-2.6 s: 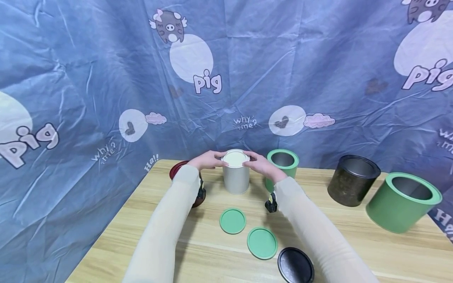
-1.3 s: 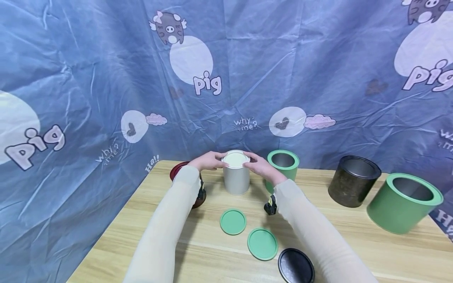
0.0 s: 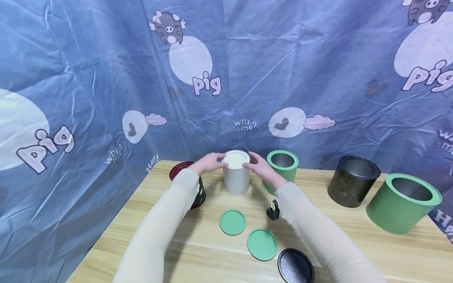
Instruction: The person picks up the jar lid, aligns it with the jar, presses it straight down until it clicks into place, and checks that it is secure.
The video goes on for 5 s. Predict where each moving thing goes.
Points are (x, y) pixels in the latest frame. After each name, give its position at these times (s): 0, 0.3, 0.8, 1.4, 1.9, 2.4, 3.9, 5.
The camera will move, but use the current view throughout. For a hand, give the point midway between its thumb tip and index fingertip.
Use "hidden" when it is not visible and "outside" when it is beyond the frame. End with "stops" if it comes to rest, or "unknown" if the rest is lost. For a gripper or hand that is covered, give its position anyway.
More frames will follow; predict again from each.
left hand: (232, 160) (230, 160) (227, 167) (227, 191) (227, 202) (231, 212) unknown
right hand: (250, 158) (251, 160) (253, 170) (251, 190) (248, 205) (246, 215) (243, 222) (243, 221)

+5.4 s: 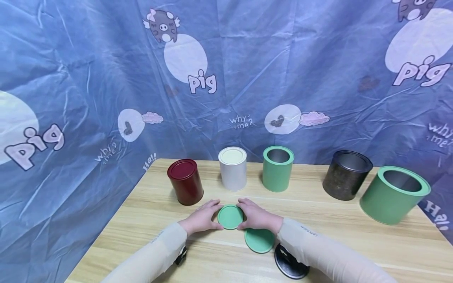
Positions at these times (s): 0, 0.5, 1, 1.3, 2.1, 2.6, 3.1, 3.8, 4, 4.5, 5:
small green jar lid: (230, 217) (230, 217) (230, 217) (230, 214) (231, 211) (233, 209) (236, 203) (246, 193) (252, 187) (265, 175) (273, 173)
right hand: (241, 219) (241, 219) (241, 218) (240, 217) (241, 214) (243, 211) (247, 204) (258, 195) (263, 188) (277, 176) (289, 173)

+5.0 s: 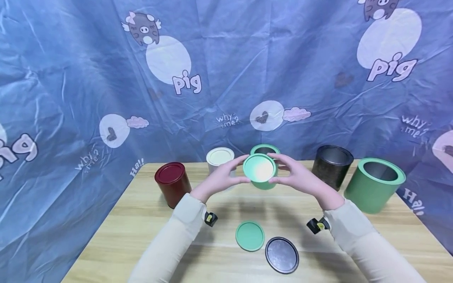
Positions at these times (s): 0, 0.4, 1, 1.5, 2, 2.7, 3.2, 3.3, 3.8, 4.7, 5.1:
small green jar lid: (259, 168) (262, 162) (265, 153) (266, 147) (268, 146) (266, 147) (265, 149) (265, 149) (265, 150) stops
left hand: (256, 168) (258, 163) (262, 153) (264, 146) (265, 146) (264, 148) (263, 148) (263, 148) (263, 150) stops
right hand: (274, 168) (277, 163) (280, 153) (281, 146) (282, 146) (280, 148) (279, 149) (279, 149) (279, 150) (280, 153) unknown

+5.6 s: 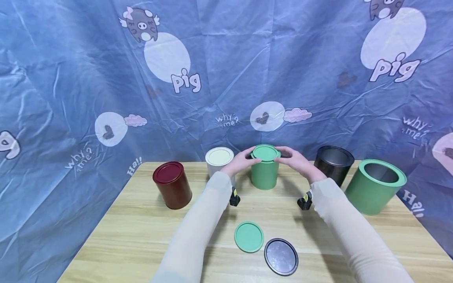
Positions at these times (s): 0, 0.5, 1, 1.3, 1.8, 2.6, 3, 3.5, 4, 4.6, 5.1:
left hand: (263, 153) (264, 153) (265, 154) (265, 155) (265, 155) (264, 155) (264, 155) (264, 155) (263, 155) (258, 155) (259, 168)

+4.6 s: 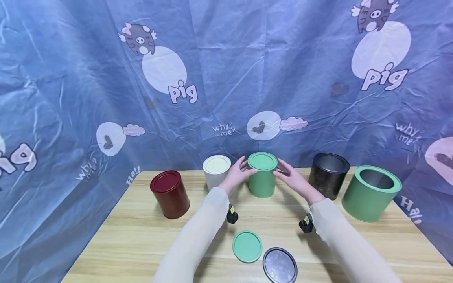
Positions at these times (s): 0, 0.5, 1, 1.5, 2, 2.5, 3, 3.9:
left hand: (255, 163) (256, 175) (262, 196) (271, 217) (277, 236) (278, 252) (276, 258) (275, 263)
right hand: (281, 166) (287, 178) (292, 197) (296, 217) (294, 238) (292, 255) (294, 262) (292, 264)

